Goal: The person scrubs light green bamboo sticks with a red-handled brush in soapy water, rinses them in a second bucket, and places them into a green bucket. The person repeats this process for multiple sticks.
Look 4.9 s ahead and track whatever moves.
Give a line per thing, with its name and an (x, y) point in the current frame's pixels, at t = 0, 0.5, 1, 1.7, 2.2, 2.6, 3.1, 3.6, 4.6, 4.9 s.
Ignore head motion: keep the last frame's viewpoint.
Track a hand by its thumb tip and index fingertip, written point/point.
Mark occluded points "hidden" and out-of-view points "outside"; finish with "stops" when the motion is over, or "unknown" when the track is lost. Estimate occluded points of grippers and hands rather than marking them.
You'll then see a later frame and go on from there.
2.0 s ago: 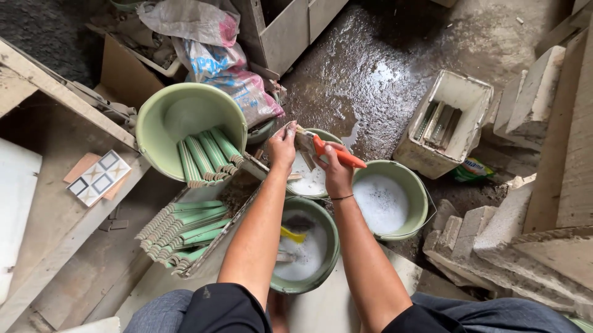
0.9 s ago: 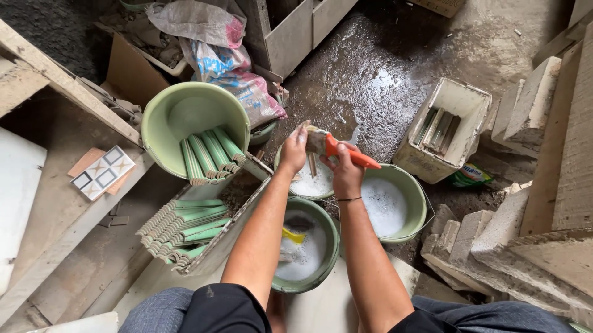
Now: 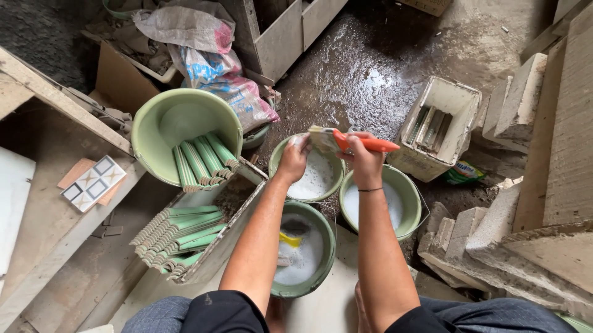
red-handled paintbrush: (350, 142) (359, 139) (351, 144) (343, 136) (329, 151) (334, 167) (336, 168) (335, 162) (329, 132) (332, 163)
light green stick with tan underside: (304, 142) (308, 143) (308, 141) (310, 146) (296, 133) (289, 129) (290, 130) (289, 126) (304, 146) (290, 130)
left hand: (310, 148)/(311, 136) (312, 148)/(315, 138) (313, 144)/(313, 132) (312, 134)/(313, 120) (287, 125)/(288, 109) (276, 117)/(277, 102) (277, 118)/(277, 102) (275, 114)/(273, 98) (297, 126)/(294, 116) (275, 118)/(279, 104)
right hand: (348, 136)/(350, 135) (357, 133)/(358, 133) (354, 139)/(354, 140) (348, 135)/(348, 135) (330, 146)/(330, 146) (333, 163)/(334, 163) (337, 164)/(337, 165) (336, 157)/(335, 158) (333, 127)/(331, 127) (334, 158)/(335, 159)

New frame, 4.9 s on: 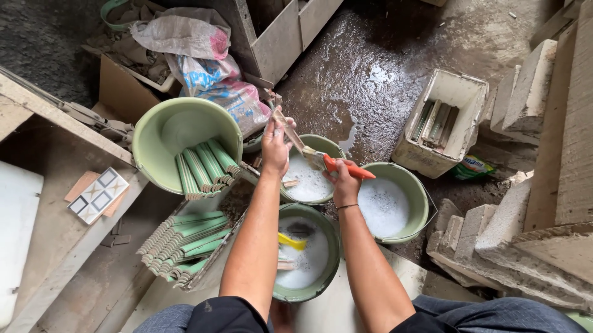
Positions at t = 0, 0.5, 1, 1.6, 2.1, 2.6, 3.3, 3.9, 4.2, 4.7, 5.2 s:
red-handled paintbrush: (335, 165) (334, 160) (329, 163) (338, 166) (361, 145) (343, 151) (342, 151) (334, 166) (330, 152) (344, 170) (344, 172)
light green stick with tan underside: (291, 133) (287, 132) (299, 137) (318, 155) (291, 152) (284, 147) (297, 141) (297, 145) (302, 149) (293, 149) (291, 231)
left hand: (275, 122)/(279, 107) (271, 121)/(274, 105) (266, 127)/(264, 111) (320, 165)/(327, 153) (312, 149)/(316, 143) (309, 144)/(311, 143) (307, 143)/(308, 138) (290, 130)/(294, 123) (294, 133)/(301, 127) (288, 117)/(290, 115) (295, 215)/(296, 210)
right hand: (337, 160)/(338, 161) (336, 156)/(336, 156) (330, 151)/(331, 149) (324, 158)/(325, 155) (370, 136)/(365, 143) (347, 140)/(347, 149) (348, 141)/(346, 150) (337, 157)/(336, 165) (332, 141)/(330, 147) (344, 162)/(346, 166) (348, 163)/(348, 169)

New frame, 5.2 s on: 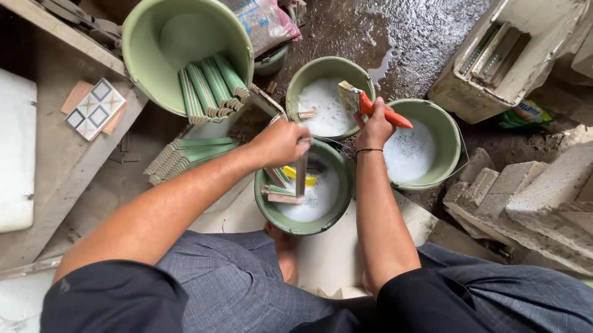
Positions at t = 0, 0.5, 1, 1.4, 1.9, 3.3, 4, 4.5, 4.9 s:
red-handled paintbrush: (371, 107) (363, 107) (361, 99) (346, 104) (354, 84) (351, 104) (354, 80) (363, 67) (367, 68)
light green stick with tan underside: (302, 168) (276, 183) hidden hidden hidden hidden hidden hidden hidden
light green stick with tan underside: (307, 115) (307, 115) (303, 104) (317, 105) (318, 68) (311, 65) (317, 85) (328, 87) (322, 76)
left hand: (308, 152)/(310, 146) (290, 173)/(286, 173) (315, 109)/(313, 115) (315, 113)/(316, 117) (319, 66)/(318, 65) (304, 35)/(309, 32) (320, 43)/(322, 46) (326, 78)/(324, 49) (324, 83)/(328, 56)
right hand: (377, 96)/(376, 103) (370, 97)/(368, 103) (360, 89)/(361, 94) (340, 98)/(346, 98) (349, 78)/(354, 78) (347, 102)/(353, 98) (344, 72)/(351, 69) (360, 59)/(366, 59) (365, 60)/(371, 59)

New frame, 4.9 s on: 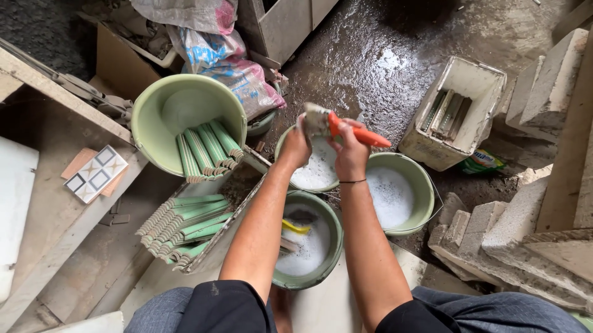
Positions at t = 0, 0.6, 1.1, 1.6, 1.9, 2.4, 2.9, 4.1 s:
red-handled paintbrush: (342, 127) (342, 126) (339, 130) (355, 126) (354, 127) (362, 130) (365, 127) (377, 125)
light green stick with tan underside: (305, 134) (311, 137) (307, 130) (309, 131) (311, 132) (313, 131) (314, 128) (318, 121)
left hand: (307, 140)/(308, 118) (312, 143)/(311, 121) (307, 139)/(307, 122) (310, 139)/(318, 130) (314, 140)/(322, 134) (311, 136)/(322, 132) (311, 137)/(322, 131) (311, 134)/(328, 114)
right hand: (339, 121)/(344, 120) (339, 122)/(344, 122) (338, 127)/(342, 127) (350, 125)/(351, 120) (350, 125)/(353, 122) (364, 127)/(366, 125) (362, 122)/(365, 122) (375, 121)/(379, 121)

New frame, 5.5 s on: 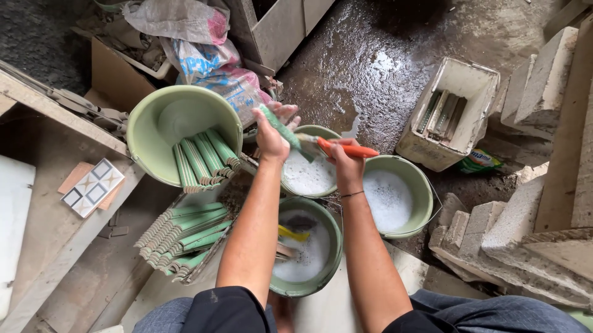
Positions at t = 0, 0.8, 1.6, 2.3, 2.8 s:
red-handled paintbrush: (334, 147) (348, 154) (351, 148) (359, 148) (358, 142)
left hand: (251, 111)/(279, 104) (296, 118)/(293, 116) (303, 117)/(291, 118) (301, 123)/(284, 115) (304, 125)/(294, 120)
right hand: (330, 143)/(332, 142) (344, 142)/(347, 143) (352, 142)/(352, 146) (362, 143)/(361, 145) (363, 137)/(361, 142)

